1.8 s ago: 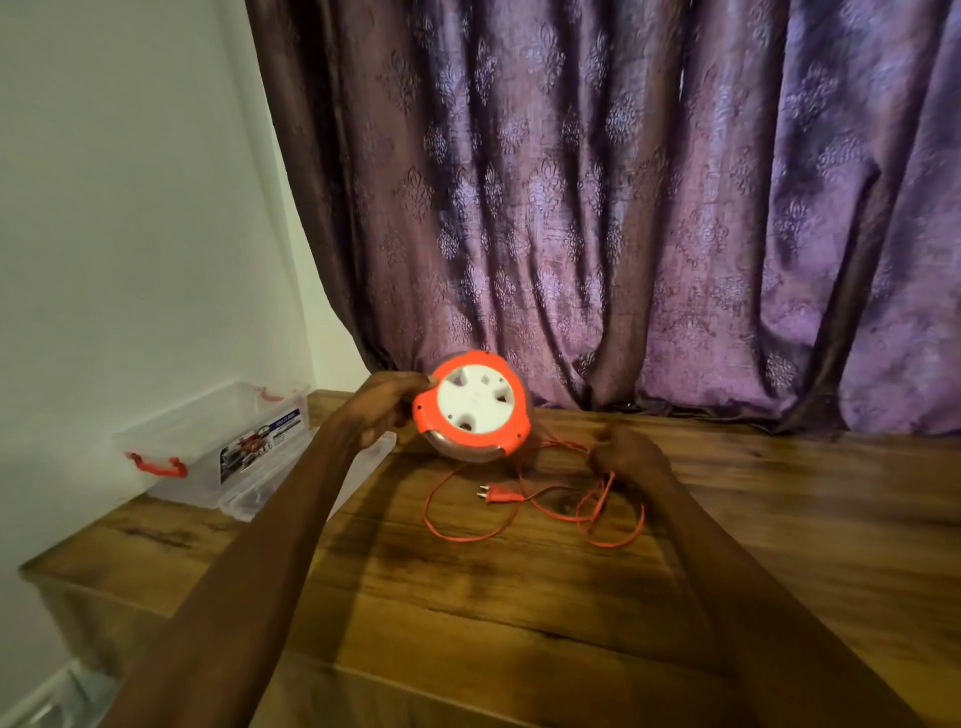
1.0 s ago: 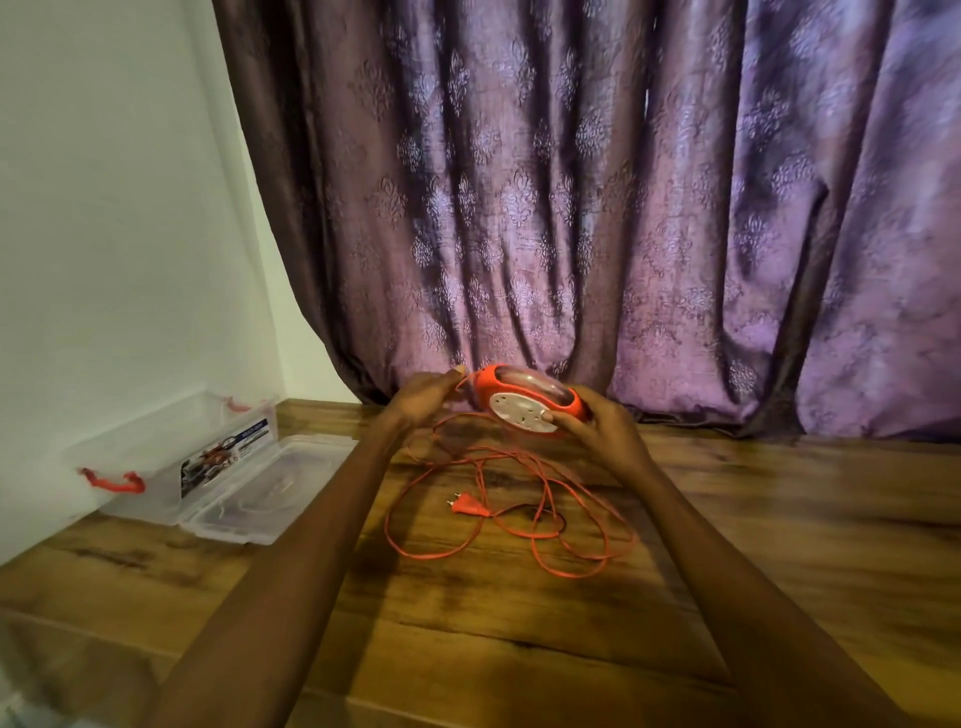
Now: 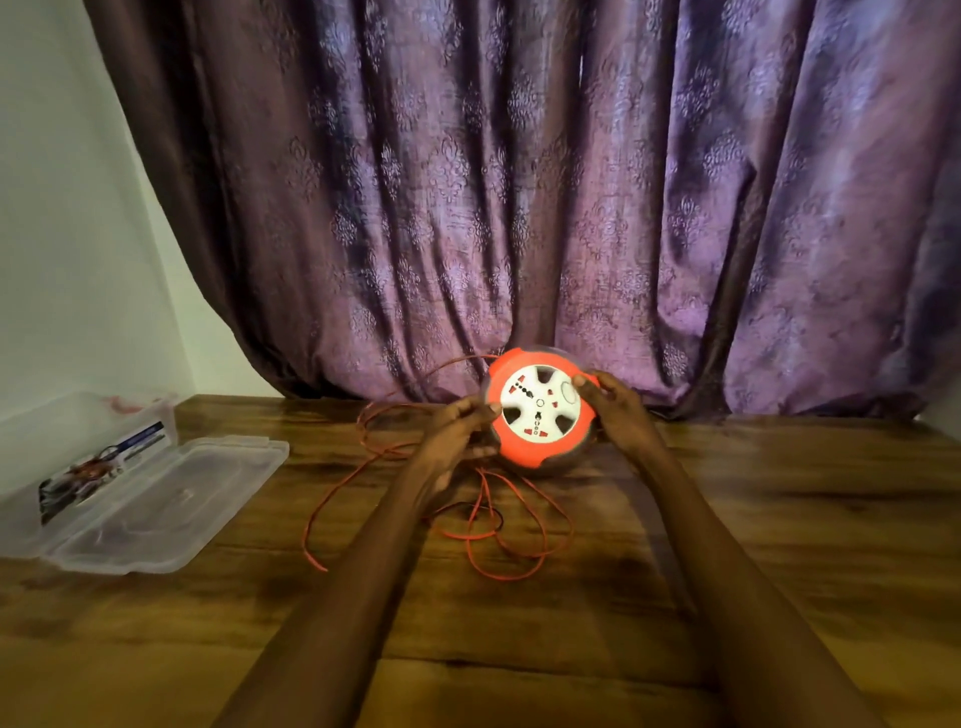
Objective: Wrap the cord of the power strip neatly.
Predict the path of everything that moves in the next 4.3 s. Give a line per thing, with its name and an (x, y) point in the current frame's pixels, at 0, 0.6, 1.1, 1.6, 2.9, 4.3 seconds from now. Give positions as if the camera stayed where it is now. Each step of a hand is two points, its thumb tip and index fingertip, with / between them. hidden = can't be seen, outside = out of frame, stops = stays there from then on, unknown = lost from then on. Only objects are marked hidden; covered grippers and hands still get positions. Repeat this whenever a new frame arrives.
orange and white round power strip reel with cord: (539, 405) (516, 422) (535, 413) (518, 417) (500, 417) (516, 399)
left hand: (499, 407)/(500, 405) (483, 422)/(483, 416) (506, 429)/(495, 416) (479, 425)/(481, 424) (467, 419)/(473, 410) (471, 404)/(479, 408)
right hand: (577, 379)/(571, 380) (527, 467)/(505, 427) (519, 419)/(552, 393) (545, 422)/(546, 415) (524, 439)/(500, 423) (550, 386)/(540, 391)

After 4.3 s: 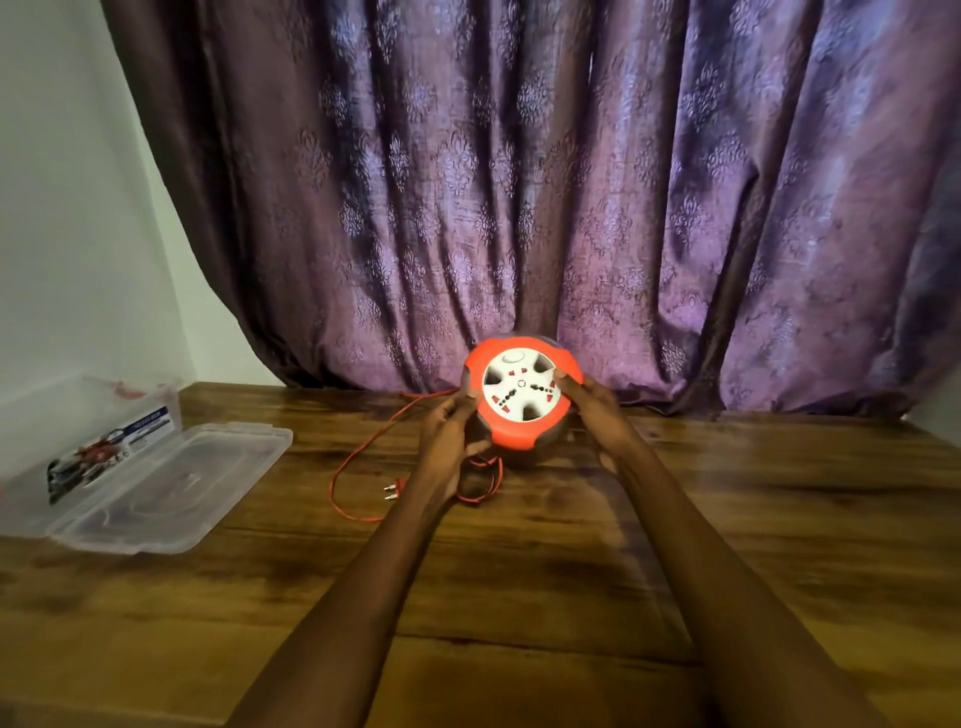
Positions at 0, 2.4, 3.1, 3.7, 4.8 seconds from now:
orange and white round power strip reel with cord: (520, 390) (561, 412) (508, 412) (494, 422) (506, 426)
left hand: (475, 395)/(483, 398) (441, 434)/(451, 430) (357, 442)/(354, 471) (331, 492)/(347, 472) (431, 474)/(393, 473)
right hand: (554, 378)/(543, 383) (596, 386)/(591, 393) (540, 383)/(538, 388) (526, 392)/(523, 399) (537, 396)/(533, 401)

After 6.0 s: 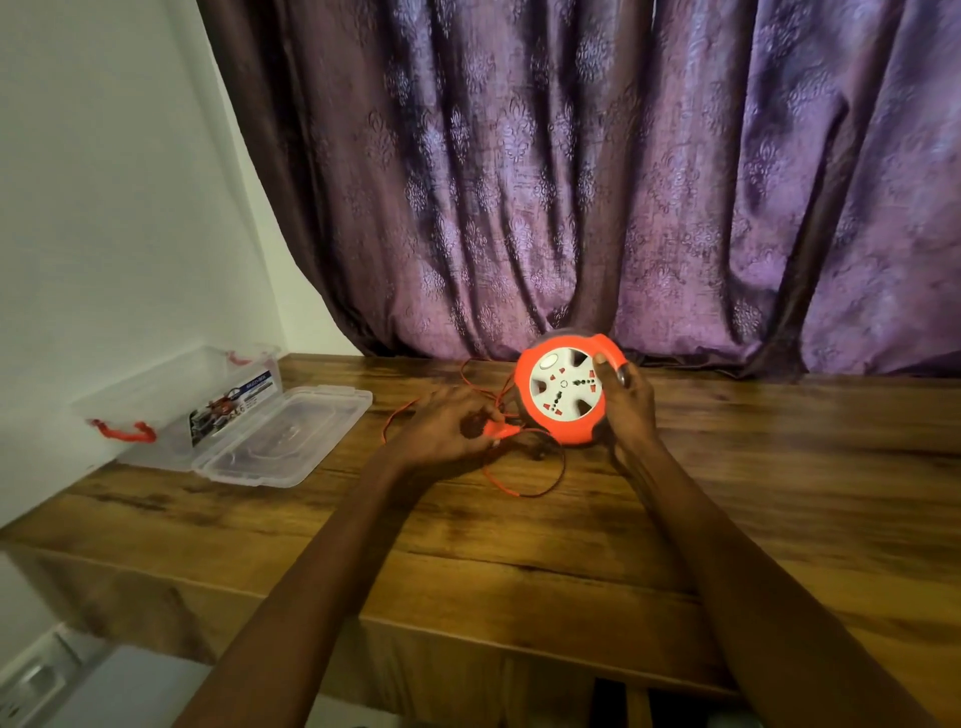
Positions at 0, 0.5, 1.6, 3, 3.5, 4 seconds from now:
orange and white round power strip reel with cord: (566, 387) (565, 389) (564, 354) (592, 367) (584, 364) (573, 358)
left hand: (500, 441)/(499, 426) (432, 462)/(419, 470) (495, 406)/(504, 406) (430, 448)/(436, 450) (405, 436)/(425, 426) (421, 397)/(436, 402)
right hand: (598, 358)/(595, 367) (595, 360)/(597, 368) (601, 329)/(598, 317) (626, 343)/(627, 356) (621, 338)/(615, 342) (612, 337)/(606, 330)

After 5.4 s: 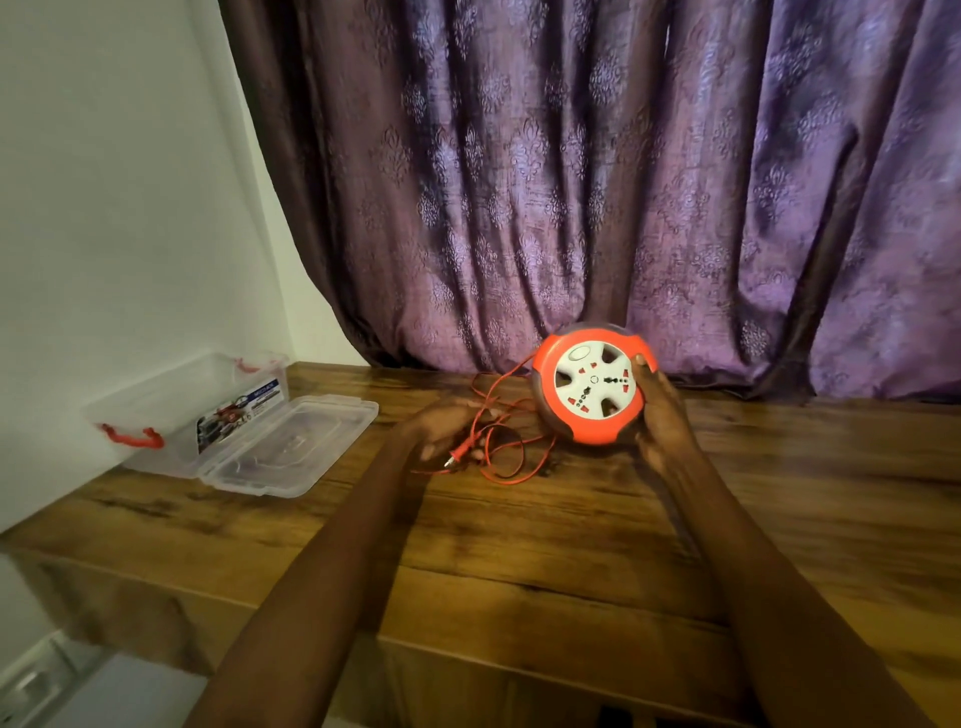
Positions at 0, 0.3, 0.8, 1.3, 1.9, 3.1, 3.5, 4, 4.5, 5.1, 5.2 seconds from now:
orange and white round power strip reel with cord: (593, 383) (590, 386) (592, 386) (593, 382) (595, 381) (591, 382) (586, 382) (595, 378) (565, 392) (570, 374) (570, 371)
left hand: (480, 414)/(489, 438) (467, 444)/(481, 445) (448, 482)/(445, 458) (488, 433)/(496, 425) (492, 425)/(505, 417) (381, 365)/(383, 362) (434, 380)/(448, 376) (552, 376)/(563, 380) (533, 391)/(529, 391) (542, 390)/(532, 382) (544, 388)/(531, 376)
right hand: (632, 361)/(622, 360) (628, 363)/(619, 362) (631, 362)/(621, 361) (633, 362)/(623, 361) (636, 360)/(626, 358) (628, 362)/(621, 361) (624, 361)/(617, 363) (636, 357)/(623, 361) (585, 418)/(555, 384) (562, 356)/(574, 378) (575, 352)/(572, 381)

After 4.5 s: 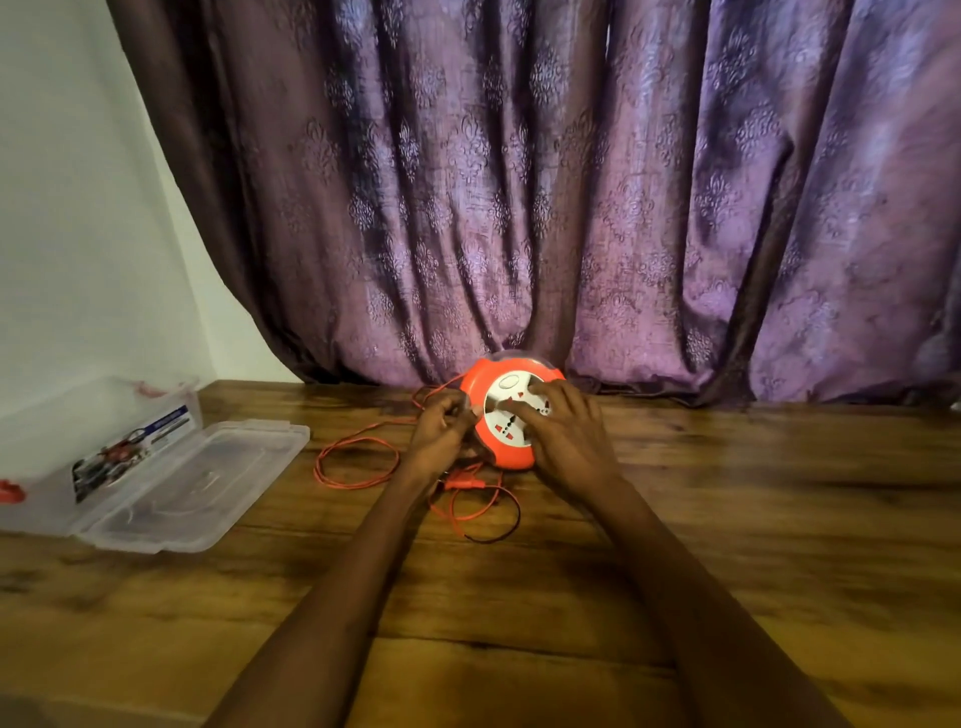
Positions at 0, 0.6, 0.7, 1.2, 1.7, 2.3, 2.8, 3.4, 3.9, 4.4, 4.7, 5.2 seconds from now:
orange and white round power strip reel with cord: (514, 410) (518, 391) (518, 387) (483, 398) (505, 385) (472, 399) (497, 388) (494, 391) (521, 402) (550, 380) (526, 373) (481, 376)
left hand: (480, 411)/(475, 410) (489, 409)/(478, 400) (491, 407)/(477, 393) (450, 397)/(453, 397) (476, 400)/(472, 398) (440, 394)/(442, 396) (464, 399)/(460, 405) (456, 399)/(459, 394) (455, 420)/(460, 414) (363, 426)/(369, 421) (410, 393)/(406, 383) (444, 386)/(445, 382)
right hand: (535, 437)/(502, 402) (509, 373)/(522, 394) (522, 368)/(521, 399) (512, 448)/(485, 407) (490, 377)/(521, 374) (504, 425)/(481, 410) (481, 404)/(505, 362) (522, 376)/(541, 357) (551, 383)/(551, 369) (580, 374)/(588, 359) (556, 364)/(564, 352) (515, 360)/(514, 357)

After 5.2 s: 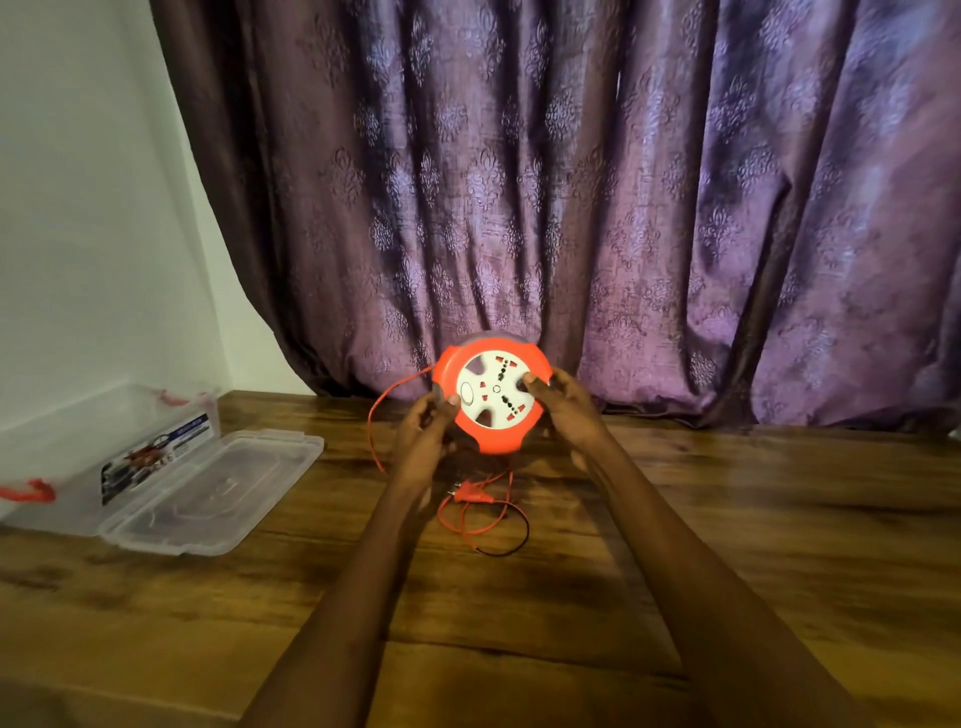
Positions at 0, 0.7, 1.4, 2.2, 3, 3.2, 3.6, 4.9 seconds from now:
orange and white round power strip reel with cord: (494, 392) (480, 391) (492, 395) (513, 399) (509, 400) (526, 390) (570, 378) (552, 368)
left hand: (459, 401)/(459, 398) (460, 413)/(443, 410) (466, 413)/(453, 413) (487, 421)/(479, 423) (476, 417)/(474, 406) (495, 433)/(500, 417) (435, 410)/(447, 414) (408, 441)/(411, 431)
right hand: (527, 378)/(525, 375) (486, 414)/(468, 371) (511, 392)/(517, 406) (497, 419)/(510, 374) (533, 390)/(537, 389) (553, 384)/(566, 378) (600, 372)/(607, 361) (577, 365)/(595, 366)

